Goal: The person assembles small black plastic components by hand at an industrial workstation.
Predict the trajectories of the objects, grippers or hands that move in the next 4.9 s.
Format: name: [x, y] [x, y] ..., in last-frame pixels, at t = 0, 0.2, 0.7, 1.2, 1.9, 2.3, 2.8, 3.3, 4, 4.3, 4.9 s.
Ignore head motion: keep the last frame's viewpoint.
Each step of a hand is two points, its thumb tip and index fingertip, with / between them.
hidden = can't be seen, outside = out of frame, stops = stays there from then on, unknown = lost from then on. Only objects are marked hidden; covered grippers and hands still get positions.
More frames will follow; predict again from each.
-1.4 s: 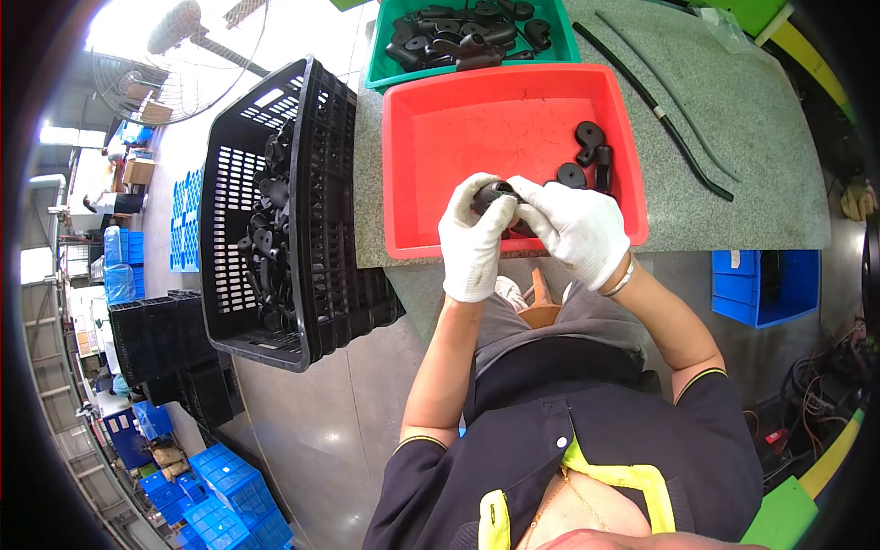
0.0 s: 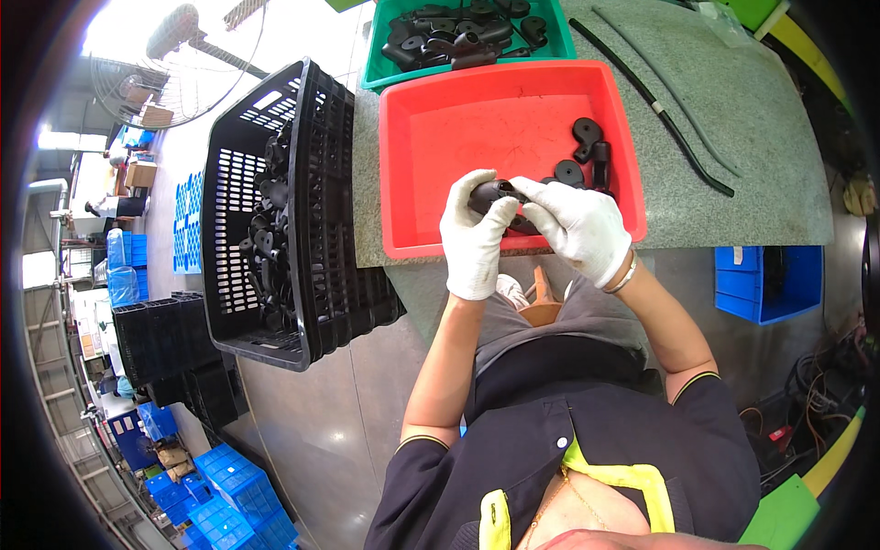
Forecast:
black trimming knife: [520, 197] [518, 194] [552, 173] [556, 174] [558, 214] [552, 214] [579, 192] [581, 191] [582, 190] [584, 180] [544, 200]
black plastic elbow component: [490, 197] [489, 197] [502, 197] [514, 192] [520, 197] [520, 197] [526, 197] [534, 198] [535, 202] [523, 198] [513, 194]
left hand: [510, 200]/[490, 171] [507, 197]/[492, 179] [532, 207]/[477, 159] [522, 208]/[473, 163] [523, 207]/[493, 174] [525, 208]/[495, 176] [526, 209]/[498, 179] [527, 211]/[511, 183] [524, 213]/[519, 184] [517, 208]/[488, 168] [525, 209]/[516, 171]
right hand: [529, 210]/[520, 182] [528, 212]/[518, 183] [536, 182]/[536, 168] [557, 192]/[564, 182] [564, 227]/[571, 209] [562, 230]/[570, 214] [585, 207]/[588, 200] [590, 205]/[598, 201] [590, 206]/[596, 202] [588, 194]/[592, 189] [552, 212]/[554, 202]

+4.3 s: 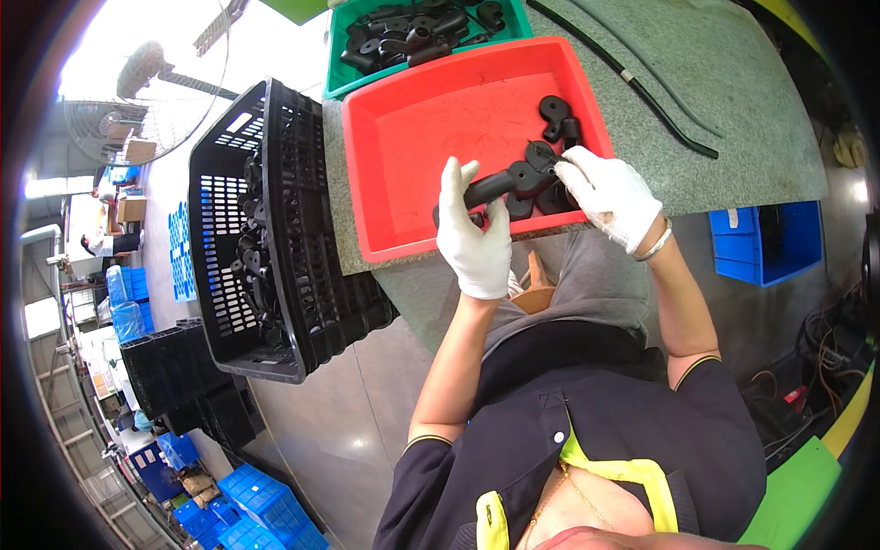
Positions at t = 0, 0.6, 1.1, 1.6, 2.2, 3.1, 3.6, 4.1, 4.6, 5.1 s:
black trimming knife: [555, 159] [513, 185] [511, 186] [516, 180] [504, 172] [519, 146] [582, 136] [587, 131] [577, 121] [554, 123]
left hand: [490, 197]/[452, 160] [496, 197]/[483, 159] [497, 191]/[485, 164] [498, 184]/[486, 167] [511, 192]/[492, 162] [512, 189]/[500, 161] [302, 229]/[278, 216] [457, 189]/[452, 164] [544, 177]/[538, 159] [540, 178]/[532, 153]
right hand: [561, 173]/[566, 168] [523, 197]/[525, 186] [523, 198]/[527, 187] [521, 190]/[535, 187] [514, 177]/[502, 160] [514, 158]/[515, 144] [559, 136]/[552, 134] [564, 135]/[560, 129] [562, 129]/[556, 126] [533, 137]/[531, 138]

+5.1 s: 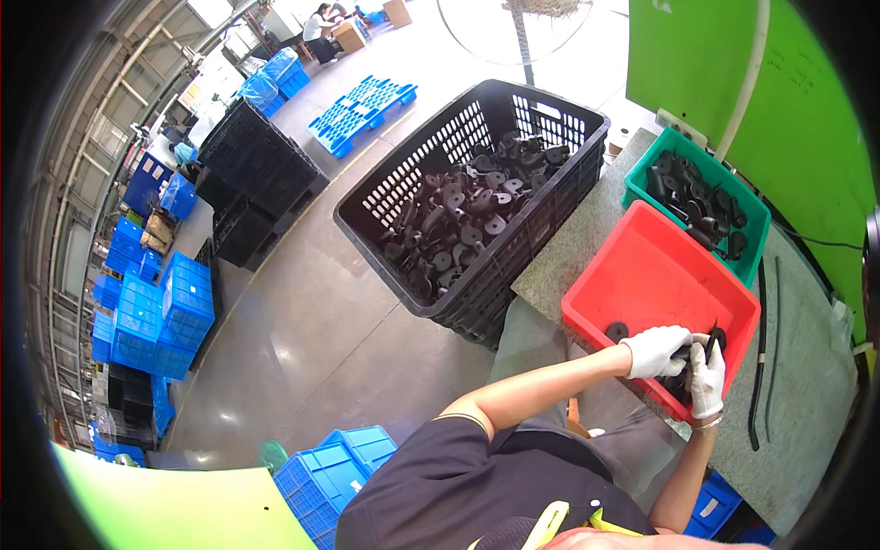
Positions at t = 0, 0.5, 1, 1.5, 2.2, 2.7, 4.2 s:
black trimming knife: [711, 345] [712, 338] [710, 329] [679, 333] [670, 339] hidden [705, 333]
black plastic elbow component: [683, 353] [680, 334] [673, 338] [659, 321] [655, 324] [667, 329] [677, 330]
left hand: [675, 367]/[684, 349] [673, 346]/[676, 316] [679, 351]/[682, 324] [667, 332]/[668, 312] [666, 334]/[666, 322] [680, 338]/[675, 324] [654, 354]/[658, 317]
right hand: [695, 342]/[691, 340] [701, 328]/[691, 331] [703, 329]/[687, 331] [677, 346]/[685, 327] [669, 353]/[675, 330] [681, 350]/[684, 334] [681, 336]/[682, 332]

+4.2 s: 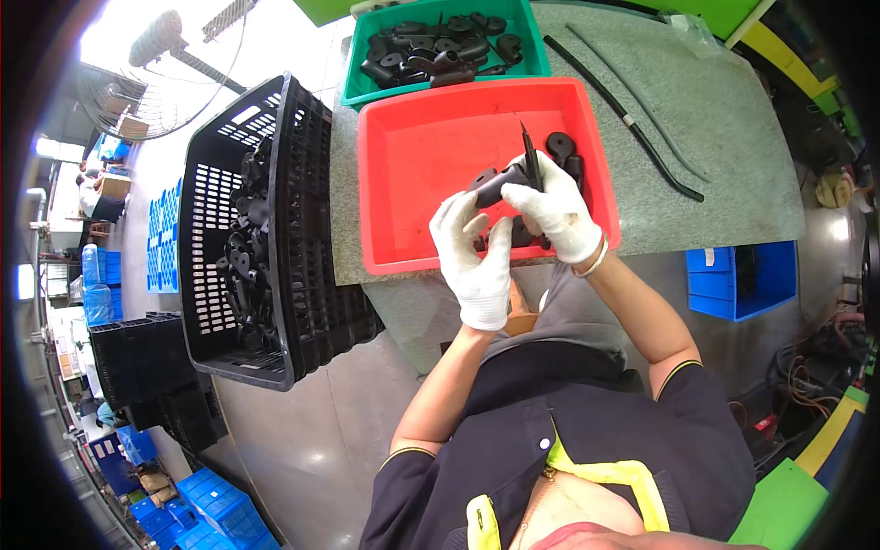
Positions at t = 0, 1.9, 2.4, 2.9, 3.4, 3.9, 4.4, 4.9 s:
black trimming knife: [532, 162] [524, 188] [513, 202] [532, 208] [497, 210] [500, 214] [508, 203] [455, 221]
black plastic elbow component: [499, 186] [374, 208] hidden hidden hidden hidden hidden hidden
black plastic elbow component: hidden [514, 234] [502, 220] [479, 192] [475, 209] [474, 214] [312, 226] hidden
left hand: [500, 226]/[466, 194] [400, 202]/[382, 192] [302, 245]/[281, 234] [488, 204]/[468, 183] [490, 215]/[475, 187] [492, 216]/[481, 197] [326, 215]/[311, 205] [284, 250]/[266, 242]
right hand: [506, 189]/[508, 181] [517, 206]/[522, 191] [522, 217]/[520, 209] [502, 217]/[505, 205] [510, 224]/[501, 196] [508, 230]/[498, 199] [509, 219]/[512, 203] [480, 241]/[468, 220]

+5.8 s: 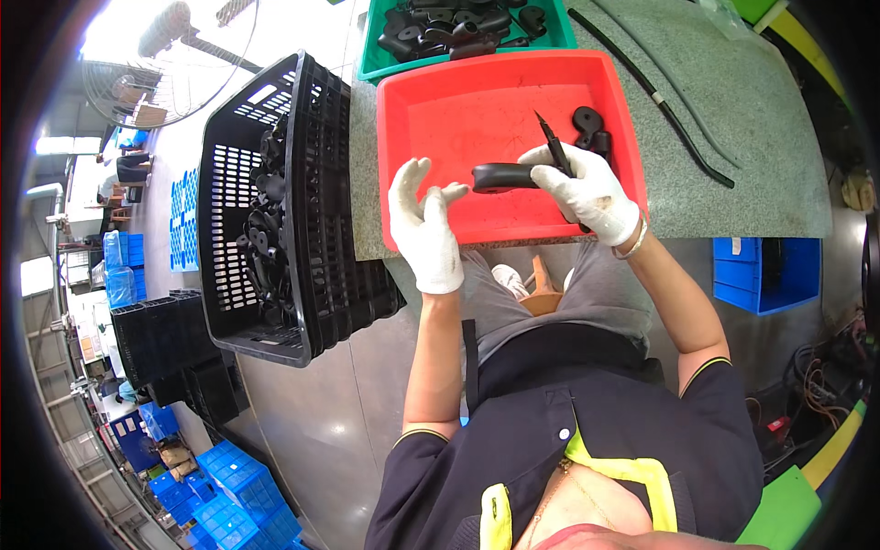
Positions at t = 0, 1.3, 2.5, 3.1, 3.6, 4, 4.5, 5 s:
black trimming knife: [557, 153] [524, 191] [585, 144] [573, 158] [615, 130] [581, 168] [570, 172] [518, 188]
black plastic elbow component: [505, 177] [497, 187] [249, 251] hidden hidden hidden hidden hidden
black plastic elbow component: [602, 144] [602, 144] hidden [598, 124] [558, 131] [517, 169] [471, 187] [489, 192]
left hand: [438, 189]/[416, 159] [508, 193]/[494, 164] [253, 245]/[229, 243] [410, 201]/[397, 169] [507, 189]/[501, 162] [516, 181]/[514, 166] [495, 184]/[474, 160] [509, 193]/[496, 169]
right hand: [534, 173]/[526, 165] [538, 205]/[531, 177] [603, 150]/[601, 137] [598, 158]/[594, 154] [575, 147]/[580, 140] [541, 188]/[543, 168] [550, 181]/[550, 159] [536, 202]/[521, 175]

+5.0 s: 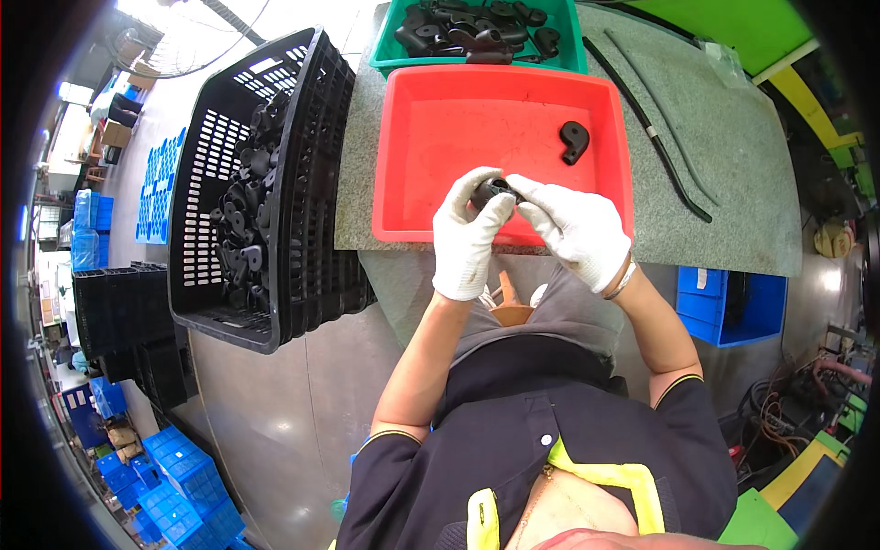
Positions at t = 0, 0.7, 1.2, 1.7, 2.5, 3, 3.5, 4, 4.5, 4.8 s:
black trimming knife: [516, 194] [521, 195] [558, 163] [570, 152] [567, 147] [573, 118] [571, 117] [579, 100] [540, 171] [547, 170]
black plastic elbow component: [488, 194] [490, 196] [241, 218] hidden hidden hidden hidden hidden hidden hidden
black plastic elbow component: [573, 140] [573, 140] [573, 135] [577, 127] [579, 117] [586, 131] [570, 125] [553, 119] [513, 190] [494, 175]
left hand: [507, 198]/[495, 173] [507, 196]/[497, 177] [251, 211]/[227, 206] [371, 183]/[347, 158] [178, 463]/[37, 290] unknown
right hand: [531, 210]/[521, 182] [526, 213]/[522, 182] [584, 165]/[574, 156] [584, 150]/[581, 141] [578, 140]/[576, 137] [588, 121]/[581, 108] [579, 111]/[577, 106] [559, 111]/[552, 102] [519, 171]/[509, 174] [545, 171]/[534, 167]

